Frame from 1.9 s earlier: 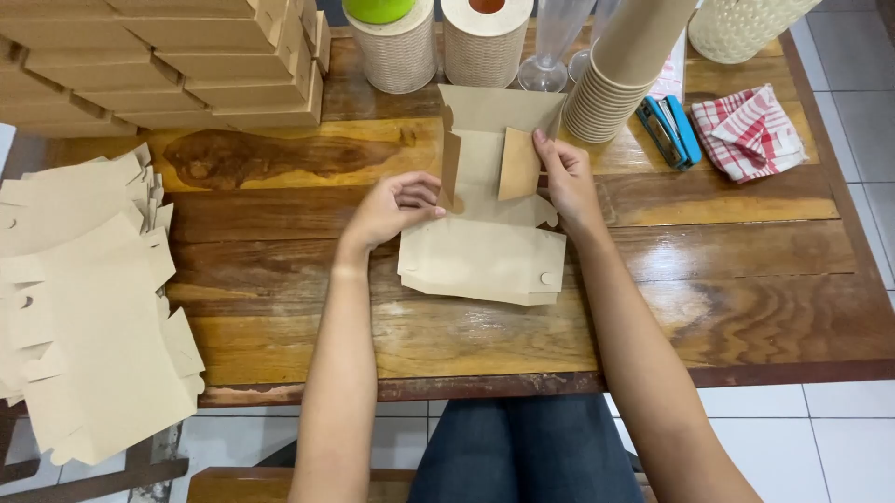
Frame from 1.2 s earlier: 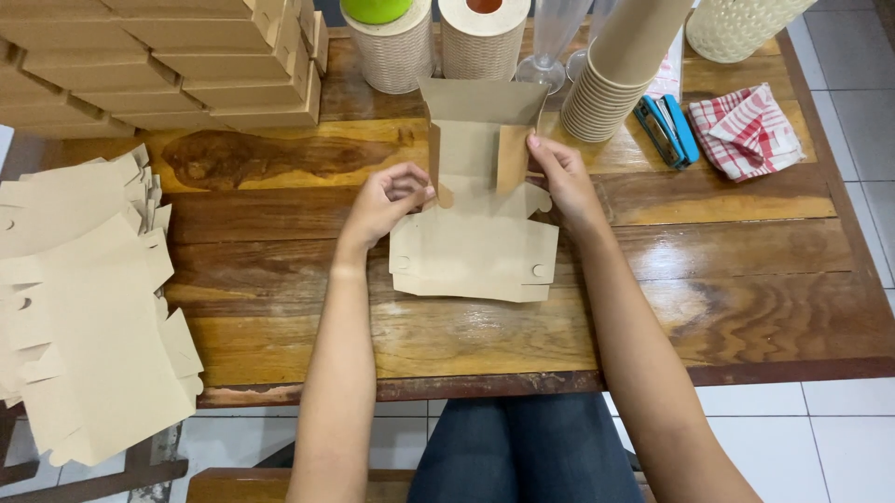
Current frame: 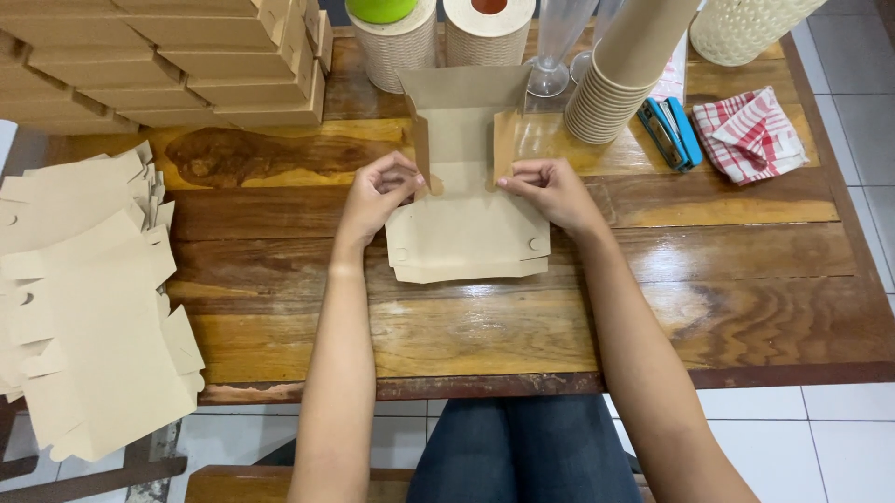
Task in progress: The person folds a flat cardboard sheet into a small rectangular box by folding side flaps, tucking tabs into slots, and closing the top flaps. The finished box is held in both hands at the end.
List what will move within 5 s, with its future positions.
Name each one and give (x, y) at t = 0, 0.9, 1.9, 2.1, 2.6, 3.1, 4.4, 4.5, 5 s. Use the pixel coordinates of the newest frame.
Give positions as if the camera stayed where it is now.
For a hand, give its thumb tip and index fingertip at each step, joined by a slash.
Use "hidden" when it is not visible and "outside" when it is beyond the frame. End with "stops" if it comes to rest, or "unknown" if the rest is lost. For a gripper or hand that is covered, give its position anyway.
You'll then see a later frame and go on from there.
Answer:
right hand: (495, 185)/(512, 196) (490, 185)/(498, 189) (494, 181)/(507, 201) (501, 172)/(515, 200) (502, 171)/(514, 198) (499, 174)/(507, 193) (502, 188)/(503, 188) (503, 190)/(503, 189) (504, 178)/(505, 175)

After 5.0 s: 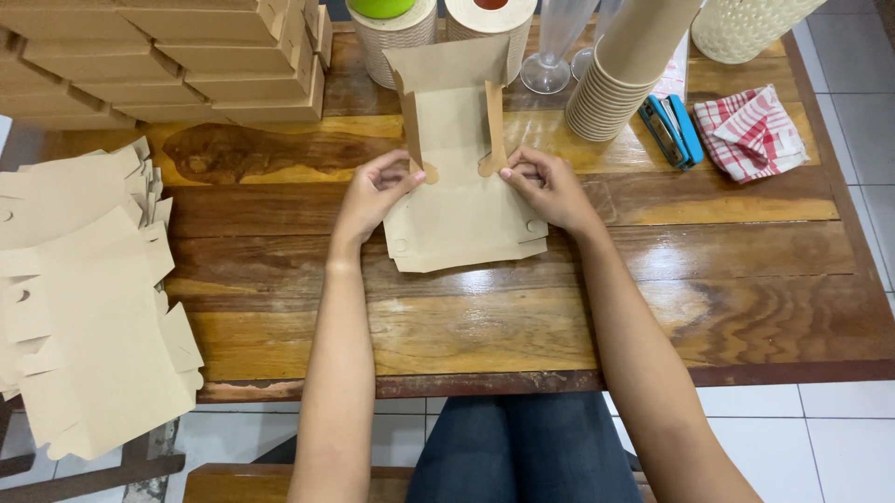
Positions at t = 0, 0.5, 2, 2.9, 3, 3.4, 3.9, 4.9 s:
brown cardboard box blank: (457, 165) (462, 169) (475, 136) stops
left hand: (423, 177)/(412, 152) (431, 187)/(417, 156) (403, 174)/(410, 152) (423, 177)/(428, 159) (424, 177)/(427, 158) (441, 198)/(443, 161) (439, 196)/(443, 167) (439, 218)/(442, 168)
right hand: (505, 175)/(505, 172) (501, 179)/(511, 180) (519, 148)/(524, 154) (509, 151)/(514, 159) (509, 151)/(516, 159) (514, 148)/(520, 157) stops

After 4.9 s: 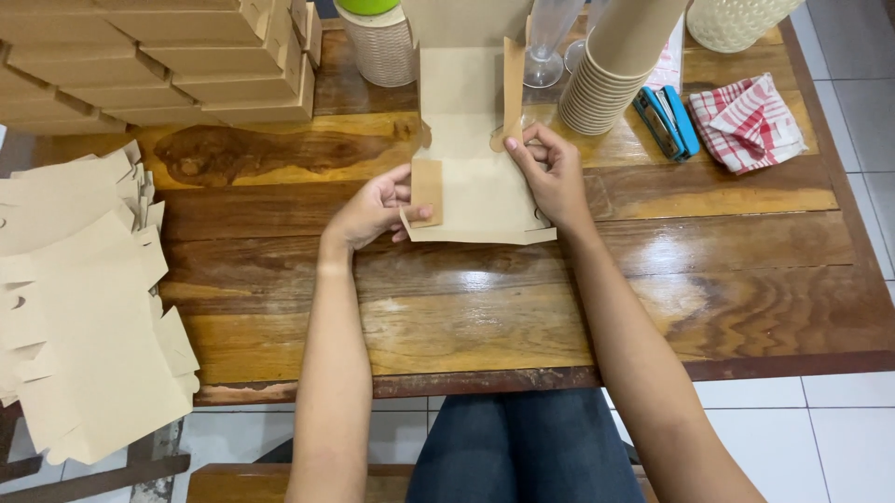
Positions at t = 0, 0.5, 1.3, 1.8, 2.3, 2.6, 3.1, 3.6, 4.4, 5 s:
brown cardboard box blank: (463, 134) (459, 138) (439, 168) (429, 155) (427, 154) (428, 157) (433, 159) (434, 162) stops
left hand: (430, 216)/(432, 166) (424, 201)/(433, 174) (410, 166)/(413, 174) (381, 154)/(389, 156) (388, 147)/(398, 151) (388, 150)/(398, 153) (388, 157)/(395, 161) (391, 152)/(404, 163) (399, 151)/(407, 169) (403, 153)/(412, 166)
right hand: (508, 141)/(513, 148) (505, 144)/(511, 149) (485, 168)/(492, 170) (489, 182)/(512, 159) (478, 188)/(484, 172) (481, 216)/(489, 179) (477, 190)/(486, 170) (481, 184)/(483, 182) (481, 187)/(480, 192) (466, 213)/(469, 197)

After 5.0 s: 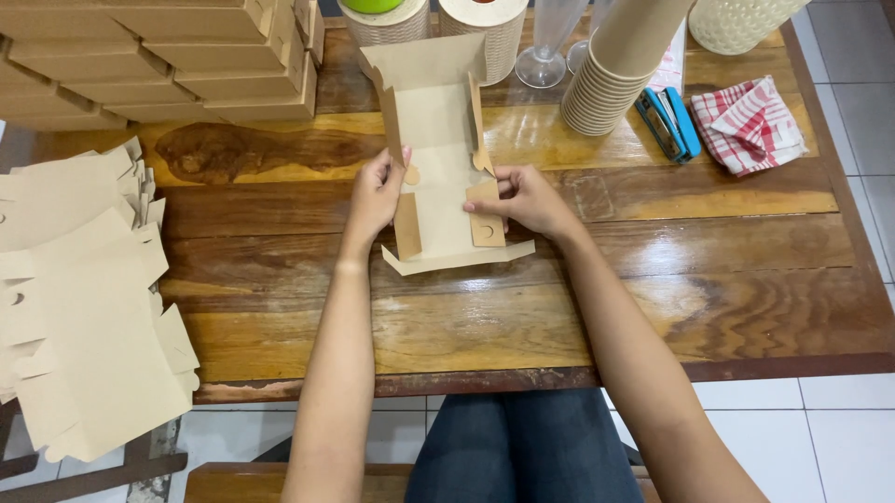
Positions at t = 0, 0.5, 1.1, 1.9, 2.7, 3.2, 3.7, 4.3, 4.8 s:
brown cardboard box blank: (442, 165) (443, 166) (428, 152) (414, 140) (398, 139) (392, 137) stops
left hand: (405, 151)/(414, 165) (401, 151)/(411, 164) (379, 143)/(394, 154) (359, 130)/(381, 135) (399, 164)/(399, 158) (395, 162)/(381, 155) (407, 169)/(387, 155) (409, 161)/(390, 147) (411, 152)/(383, 142)
right hand: (469, 212)/(472, 196) (483, 203)/(478, 198) (487, 212)/(488, 211) (489, 194)/(488, 181) (505, 153)/(517, 137) (492, 164)/(491, 137) (491, 165)/(494, 155) (498, 161)/(500, 161) (500, 160)/(511, 162)

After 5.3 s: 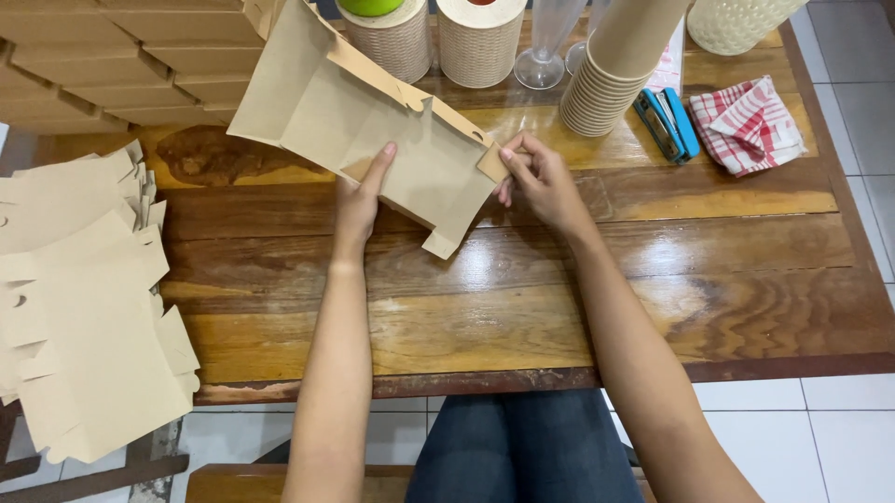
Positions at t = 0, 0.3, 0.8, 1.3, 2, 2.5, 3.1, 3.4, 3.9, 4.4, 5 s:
brown cardboard box blank: (383, 136) (369, 132) (361, 130) (357, 127) (365, 127) (355, 127) (420, 159) (448, 200) (460, 220) (465, 186) (444, 227)
left hand: (399, 147)/(373, 137) (381, 141)/(375, 147) (376, 145)/(379, 154) (376, 142)/(386, 151) (385, 149)/(395, 162) (383, 148)/(387, 163) (415, 199)/(411, 179) (442, 236)/(432, 201) (452, 258)/(456, 211) (404, 146)/(374, 105) (445, 162)/(437, 139)
right hand: (505, 153)/(499, 156) (484, 177)/(507, 126) (428, 248)/(427, 199) (452, 195)/(450, 191) (472, 171)/(479, 151) (483, 166)/(479, 141) (583, 112)/(561, 104) (528, 133)/(521, 112) (469, 195)/(491, 116) (492, 163)/(521, 101) (442, 207)/(449, 140)

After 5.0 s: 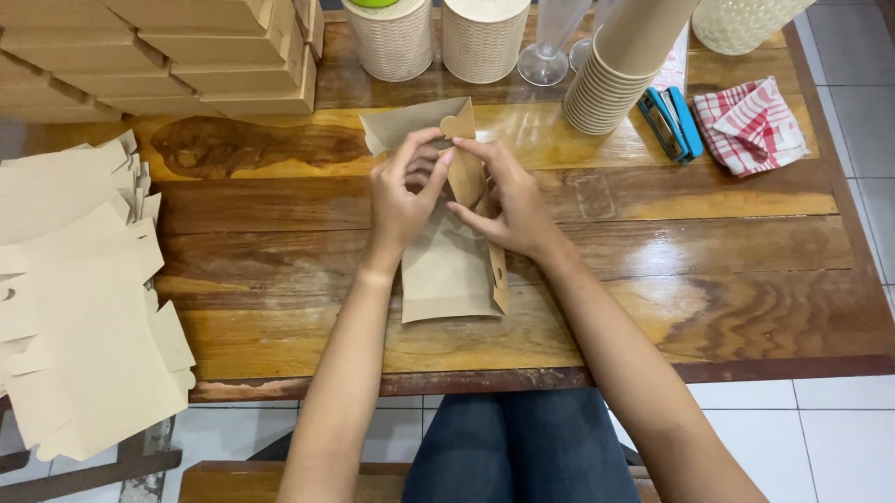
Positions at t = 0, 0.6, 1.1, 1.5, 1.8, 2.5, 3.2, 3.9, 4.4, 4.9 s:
brown cardboard box blank: (447, 224) (452, 238) (447, 241) stops
left hand: (449, 157)/(441, 134) (487, 205)/(486, 150) (476, 196)/(472, 144) (470, 199)/(475, 181) (468, 193)/(473, 188) (474, 186)/(464, 183) (471, 183)/(469, 175) (458, 174)/(453, 164) (462, 178)/(454, 166) (471, 178)/(463, 163)
right hand: (446, 203)/(454, 136) (492, 161)/(491, 119) (508, 151)/(518, 121) (498, 150)/(491, 136) (501, 159)/(487, 146) (487, 167)/(464, 174) (497, 156)/(485, 174) (489, 173)/(471, 164) (472, 171)/(472, 138) (483, 174)/(480, 135)

